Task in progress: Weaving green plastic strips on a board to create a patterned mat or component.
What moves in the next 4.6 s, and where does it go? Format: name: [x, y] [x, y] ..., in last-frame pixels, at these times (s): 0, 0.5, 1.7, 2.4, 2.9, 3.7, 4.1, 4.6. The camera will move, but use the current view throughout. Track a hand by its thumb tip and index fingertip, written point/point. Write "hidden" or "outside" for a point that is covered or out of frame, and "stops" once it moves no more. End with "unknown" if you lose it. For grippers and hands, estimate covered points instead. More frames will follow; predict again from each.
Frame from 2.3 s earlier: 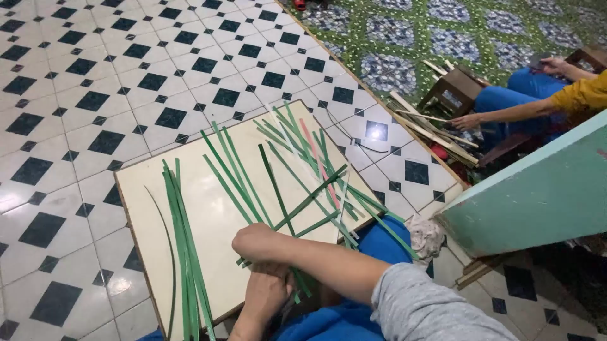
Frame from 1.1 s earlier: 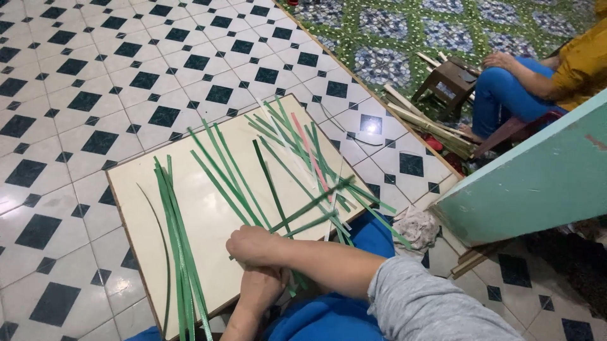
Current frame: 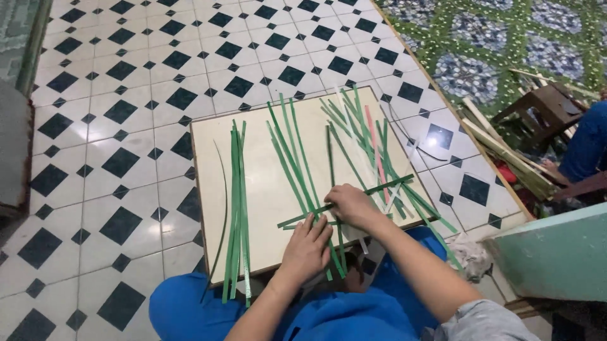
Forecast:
left hand: [330, 247]/[332, 225] [330, 249]/[331, 226] [308, 229]/[308, 209] [295, 222]/[295, 211] [297, 222]/[300, 215] [309, 224]/[305, 205] [313, 225]/[306, 208] [314, 225]/[306, 204]
right hand: [332, 209]/[326, 201] [342, 220]/[337, 206] [344, 212]/[337, 208] [342, 212]/[337, 207] [342, 215]/[336, 210] [308, 204]/[302, 197] [313, 213]/[306, 205] [311, 214]/[305, 203]

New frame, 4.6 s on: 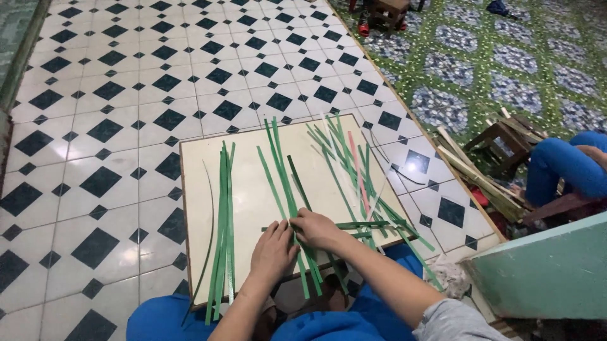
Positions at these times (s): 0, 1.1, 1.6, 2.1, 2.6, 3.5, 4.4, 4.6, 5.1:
left hand: [299, 245]/[291, 224] [300, 256]/[292, 228] [300, 255]/[292, 229] [299, 257]/[290, 229] [306, 255]/[291, 229] [305, 254]/[294, 228] [304, 255]/[301, 234] stops
right hand: [296, 234]/[290, 223] [298, 239]/[292, 219] [306, 240]/[296, 220] [311, 252]/[299, 229] [307, 255]/[298, 230] [309, 258]/[296, 220] [313, 272]/[311, 253] [313, 268]/[310, 244] [311, 258]/[304, 233]

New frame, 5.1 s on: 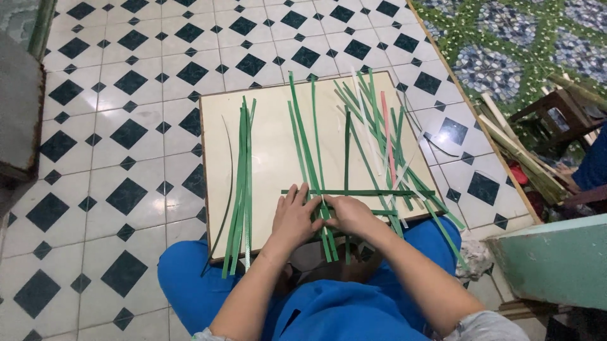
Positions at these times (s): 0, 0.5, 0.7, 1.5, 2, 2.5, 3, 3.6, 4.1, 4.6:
dark green plastic strip: [346, 185] [346, 185] [345, 186] [336, 190] stops
left hand: [323, 221]/[320, 200] [325, 223]/[320, 200] [326, 222]/[320, 199] [301, 210]/[309, 189] [301, 208]/[303, 196] [306, 205]/[313, 196] [341, 232]/[334, 204] [331, 221]/[326, 198] [334, 229]/[324, 196] [336, 229]/[324, 196]
right hand: [329, 224]/[323, 198] [356, 210]/[350, 198] [354, 199]/[347, 186] [336, 205]/[328, 191] [336, 200]/[329, 189] [336, 202]/[329, 190] [335, 201]/[329, 191] [335, 201]/[330, 191] [319, 208]/[328, 189] [328, 207]/[329, 188]

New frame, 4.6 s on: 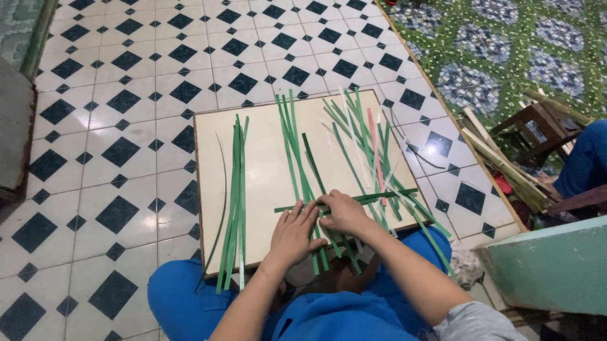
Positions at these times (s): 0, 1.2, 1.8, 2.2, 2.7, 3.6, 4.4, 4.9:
right hand: [321, 220]/[321, 201] [323, 231]/[320, 219] [321, 230]/[319, 220] [320, 232]/[319, 221] [324, 233]/[320, 221] [312, 193]/[308, 185] [299, 164]/[299, 162] [297, 156]/[303, 156]

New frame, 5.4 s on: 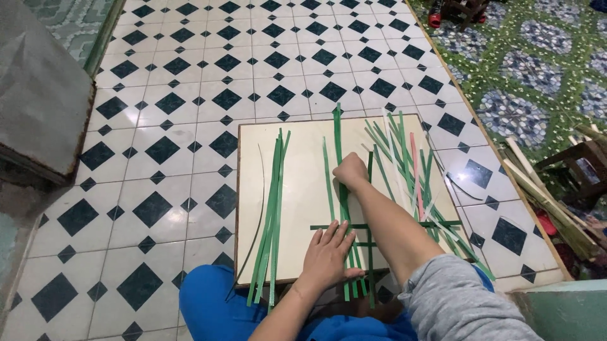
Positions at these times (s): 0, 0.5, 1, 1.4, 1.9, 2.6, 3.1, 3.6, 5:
right hand: [341, 173]/[343, 170] [341, 168]/[343, 171] [343, 192]/[345, 190] [342, 193]/[349, 192] [342, 191]/[344, 194] [346, 189]/[344, 187] [338, 203]/[341, 198] [341, 198]/[343, 189] [350, 196]/[345, 184]

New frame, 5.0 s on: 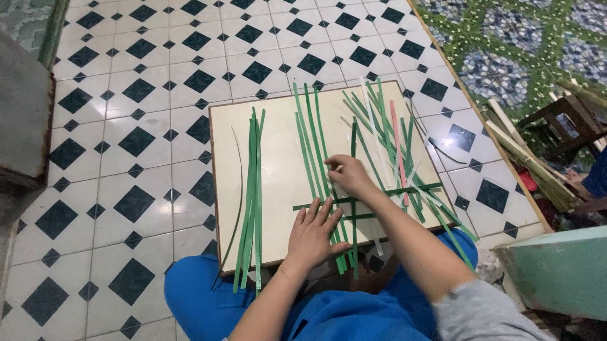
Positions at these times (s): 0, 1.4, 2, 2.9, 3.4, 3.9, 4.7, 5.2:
shorter green plastic strip: [354, 217] [352, 209] [351, 207] [348, 208] [348, 207] [348, 206] [338, 207] [345, 206]
left hand: [352, 246]/[341, 210] [353, 245]/[342, 210] [353, 245]/[342, 211] [354, 245]/[341, 212] [311, 213]/[311, 207] [311, 212]/[312, 206] [309, 219]/[309, 208] [319, 215]/[318, 206]
right hand: [330, 172]/[325, 161] [351, 211]/[355, 206] [345, 211]/[340, 197] [342, 208]/[343, 203] [341, 208]/[342, 205] [342, 206]/[343, 205] [335, 204]/[337, 204] [341, 203]/[344, 205]

